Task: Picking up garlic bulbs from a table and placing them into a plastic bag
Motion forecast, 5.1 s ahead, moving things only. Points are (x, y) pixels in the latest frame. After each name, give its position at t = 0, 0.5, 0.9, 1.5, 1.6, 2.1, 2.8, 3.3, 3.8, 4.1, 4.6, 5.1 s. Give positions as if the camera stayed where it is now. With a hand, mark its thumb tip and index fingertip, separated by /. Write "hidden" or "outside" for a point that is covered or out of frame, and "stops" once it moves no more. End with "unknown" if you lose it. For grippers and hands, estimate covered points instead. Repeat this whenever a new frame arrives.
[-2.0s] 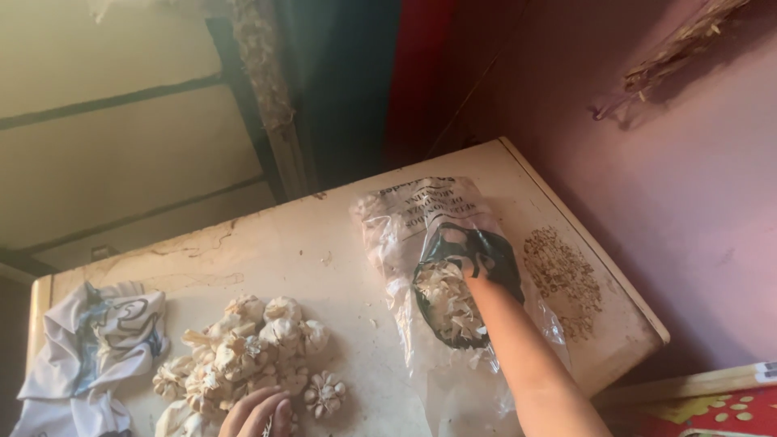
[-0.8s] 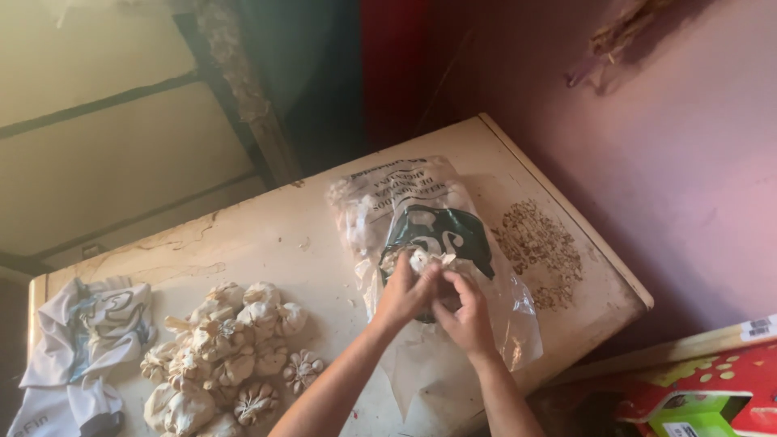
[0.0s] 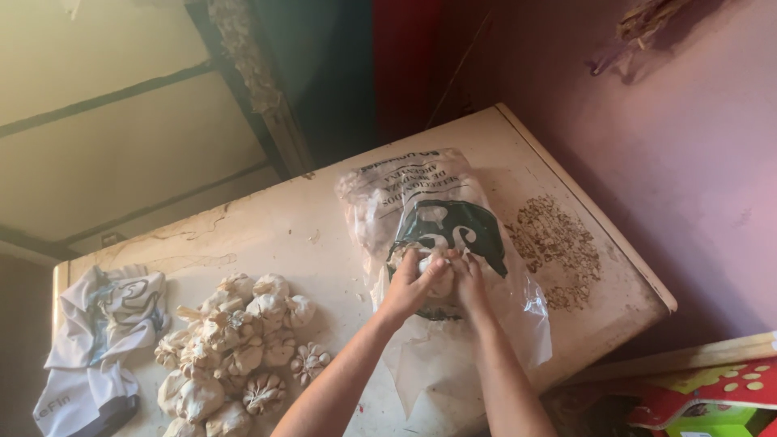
white garlic bulb with exposed cloves: (437, 273) (434, 271) (443, 265) (448, 269) (449, 267) (435, 266) (432, 268) (436, 272) (431, 264) (437, 266) (447, 272) (455, 270)
left hand: (445, 257)/(432, 260) (423, 237)/(418, 241) (438, 237)/(414, 245) (434, 245)/(427, 242) (436, 247)/(423, 246) (460, 274)/(432, 246) (418, 253)/(426, 243) (416, 254)/(435, 246) (430, 259)/(425, 244) (419, 255)/(429, 252) (429, 263)/(434, 253) (426, 252)/(437, 252)
right hand: (442, 247)/(446, 247) (454, 277)/(466, 270) (435, 264)/(452, 249) (469, 260)/(459, 259) (476, 256)/(466, 260) (460, 258)/(450, 259) (462, 265)/(455, 267) (453, 273)/(456, 258) (428, 288)/(447, 249) (435, 282)/(453, 249) (450, 279)/(454, 248) (469, 275)/(474, 249)

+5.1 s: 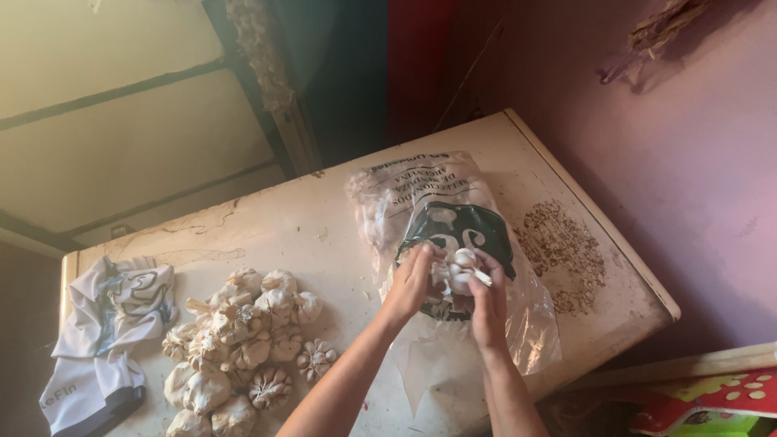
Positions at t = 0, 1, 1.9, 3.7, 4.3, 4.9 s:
white garlic bulb with exposed cloves: (463, 271) (490, 296) (303, 337) hidden (305, 337) (305, 337)
left hand: (435, 252)/(445, 253) (436, 301)/(441, 278) (335, 392)/(260, 370) (364, 366)/(330, 332) (338, 364)/(312, 340) (398, 348)/(389, 322)
right hand: (476, 276)/(481, 251) (504, 309)/(494, 273) (301, 352)/(301, 319) (435, 252)/(423, 236) (385, 185)/(386, 205) (441, 259)/(463, 229)

